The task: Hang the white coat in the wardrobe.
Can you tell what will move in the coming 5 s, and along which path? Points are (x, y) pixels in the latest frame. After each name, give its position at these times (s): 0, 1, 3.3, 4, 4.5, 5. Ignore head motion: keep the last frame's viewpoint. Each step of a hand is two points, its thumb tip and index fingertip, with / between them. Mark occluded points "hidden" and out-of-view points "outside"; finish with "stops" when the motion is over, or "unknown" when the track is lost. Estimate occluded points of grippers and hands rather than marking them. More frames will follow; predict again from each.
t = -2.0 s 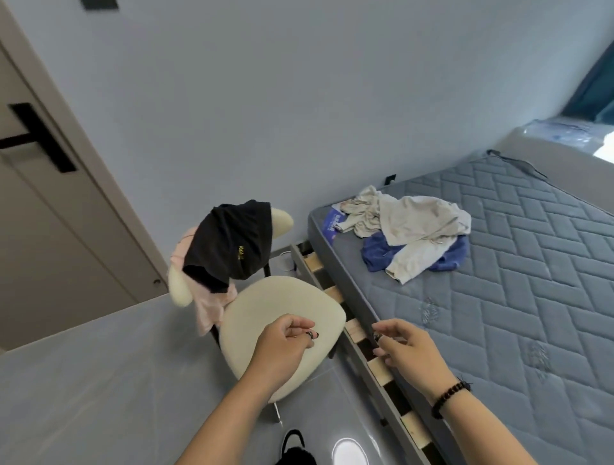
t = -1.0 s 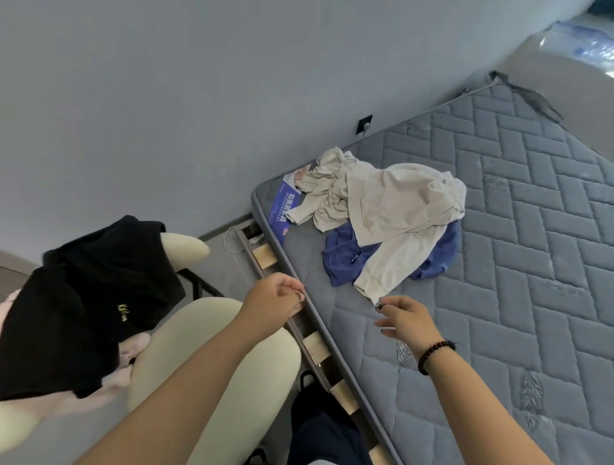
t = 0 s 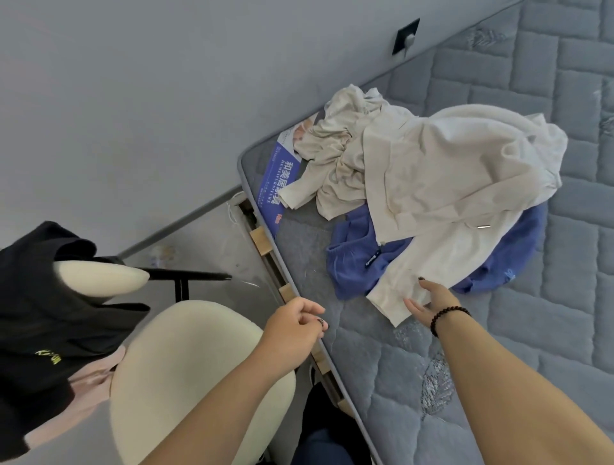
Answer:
white zip jacket with red stripes: (460, 182) (468, 194) hidden hidden hidden hidden
left hand: (315, 321)/(324, 314) (510, 296)/(478, 302) unknown
right hand: (416, 281)/(419, 283) (471, 404)/(503, 446) unknown

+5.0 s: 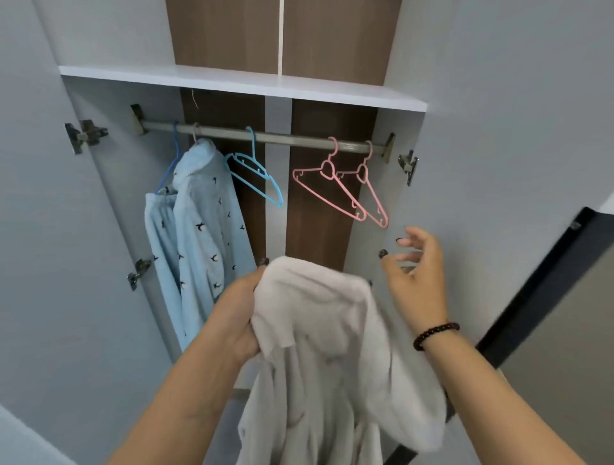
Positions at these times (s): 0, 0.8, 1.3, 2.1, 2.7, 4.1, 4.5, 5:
white zip jacket with red stripes: (326, 360) (174, 268) (216, 230) (204, 209) (191, 223) (152, 269) (167, 255) (180, 253)
light blue plastic hanger: (254, 175) (254, 175) (254, 175) (258, 175) (271, 199) (245, 261) (237, 266) (240, 242)
left hand: (276, 267)/(295, 273) (183, 188)/(191, 196) (208, 188)/(211, 193) (208, 159)/(213, 169) (199, 152)/(201, 164) (182, 189)/(177, 198) (198, 171)/(194, 182) (197, 162)/(196, 178)
right hand: (381, 255)/(399, 231) (202, 248)/(191, 250) (240, 208)/(238, 215) (265, 175)/(263, 181) (287, 202)/(282, 206) (255, 258)/(245, 269) (242, 262)/(236, 273) (245, 240)/(236, 250)

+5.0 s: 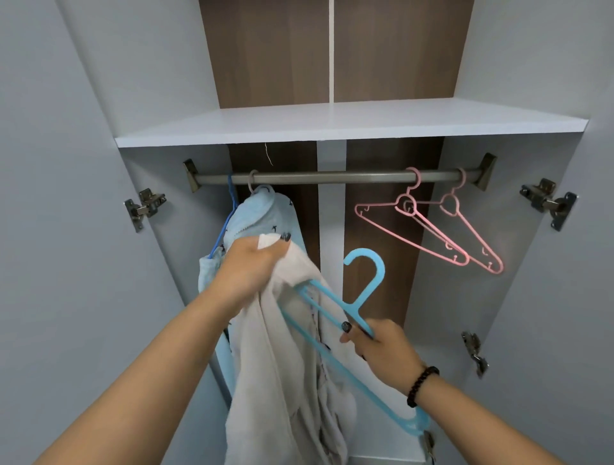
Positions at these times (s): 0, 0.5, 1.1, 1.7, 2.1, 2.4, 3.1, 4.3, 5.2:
white zip jacket with red stripes: (283, 369) (306, 388) (282, 368) (266, 376) (278, 374) (286, 369) (273, 369) (321, 338) (332, 328)
light blue plastic hanger: (341, 328) (379, 328) (340, 234) (276, 221) (272, 253) (260, 255) (264, 307) (320, 268) (314, 261)
left hand: (287, 238)/(288, 258) (320, 291)/(306, 292) (273, 247)/(284, 245) (225, 260)/(234, 255) (211, 263)/(218, 267) (198, 271)/(208, 268) (205, 296)/(208, 291) (264, 270)/(257, 262) (264, 275)/(259, 269)
right hand: (350, 327)/(342, 345) (383, 327)/(391, 336) (311, 345)/(306, 321) (299, 360)/(313, 363) (340, 359)/(368, 348) (361, 345)/(387, 330) (359, 290)/(375, 266) (388, 257)/(371, 250) (369, 227)/(400, 216)

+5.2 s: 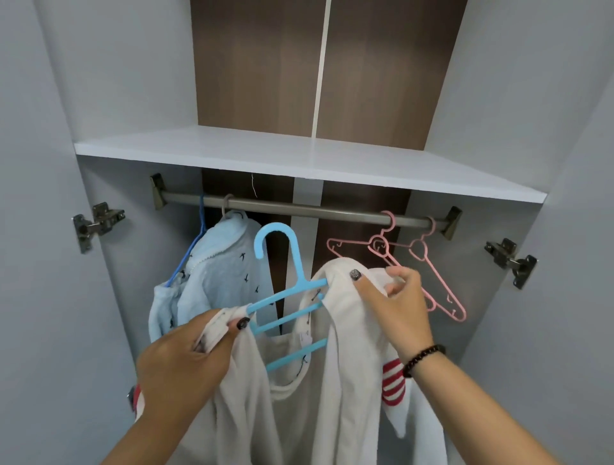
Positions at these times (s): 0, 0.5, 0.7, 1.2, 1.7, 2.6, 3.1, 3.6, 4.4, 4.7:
white zip jacket with red stripes: (312, 388) (345, 390) (351, 396) (357, 358) (329, 304) (320, 295) (312, 306) (316, 297) (316, 323) (318, 336)
light blue plastic hanger: (299, 312) (335, 334) (344, 334) (356, 319) (332, 269) (326, 250) stops
left hand: (240, 323)/(233, 314) (294, 332)/(286, 319) (306, 329)/(295, 322) (317, 308)/(308, 298) (323, 246)/(321, 247) (313, 240)/(312, 232) (337, 289)/(317, 278) (316, 293)/(311, 285) (313, 287)/(308, 289) (311, 298)/(304, 299)
right hand: (355, 275)/(385, 265) (359, 272)/(361, 261) (377, 313)/(374, 300) (385, 294)/(381, 287) (348, 246)/(352, 247) (339, 228)/(348, 234) (334, 250)/(338, 243) (335, 268)/(343, 243) (286, 403)/(290, 396) (300, 423)/(298, 422)

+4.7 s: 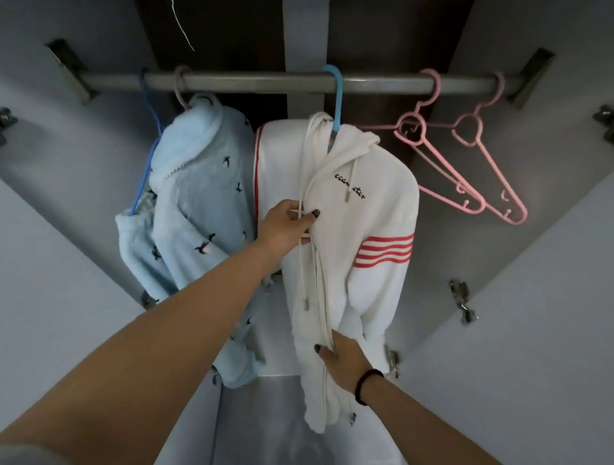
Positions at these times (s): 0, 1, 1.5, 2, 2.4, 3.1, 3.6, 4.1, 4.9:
white zip jacket with red stripes: (331, 254) (295, 250) (298, 254) (301, 252) (305, 247) (301, 250) (288, 258) (286, 258) (292, 257)
left hand: (320, 212)/(311, 213) (270, 375)/(276, 367) (268, 363)/(268, 370) (283, 386)/(277, 393) (263, 359)/(275, 360) (257, 360)/(254, 359) (266, 364)/(273, 345) (270, 366)/(276, 343) (286, 387)/(276, 368)
right hand: (317, 342)/(315, 339) (264, 297)/(264, 313) (266, 370)/(266, 407) (269, 386)/(261, 406) (293, 390)/(289, 389) (293, 379)/(292, 361) (266, 426)/(282, 371) (264, 438)/(279, 380) (292, 401)/(296, 378)

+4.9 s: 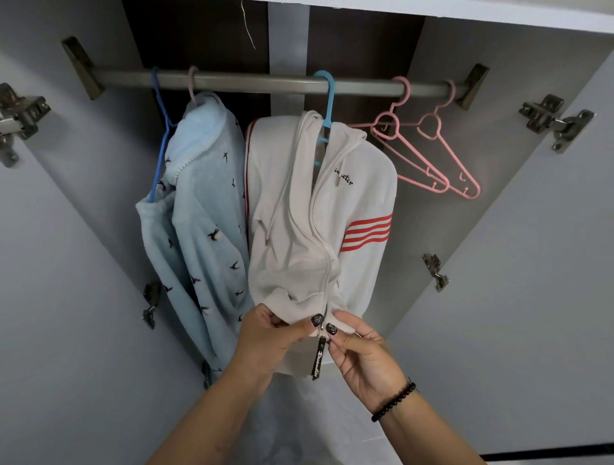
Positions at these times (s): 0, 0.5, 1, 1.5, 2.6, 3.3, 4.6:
white zip jacket with red stripes: (319, 221) (319, 221) (316, 223) (315, 226) (321, 228) (340, 228) (303, 195)
left hand: (324, 324)/(315, 309) (310, 326)/(309, 317) (302, 332)/(297, 318) (305, 356)/(298, 330) (284, 334)/(277, 330) (325, 298)/(316, 314) (286, 239)/(268, 244)
right hand: (328, 338)/(329, 319) (316, 327)/(310, 320) (319, 332)/(306, 336) (340, 308)/(328, 315) (348, 269)/(334, 274) (356, 247)/(345, 254) (324, 152)/(314, 157)

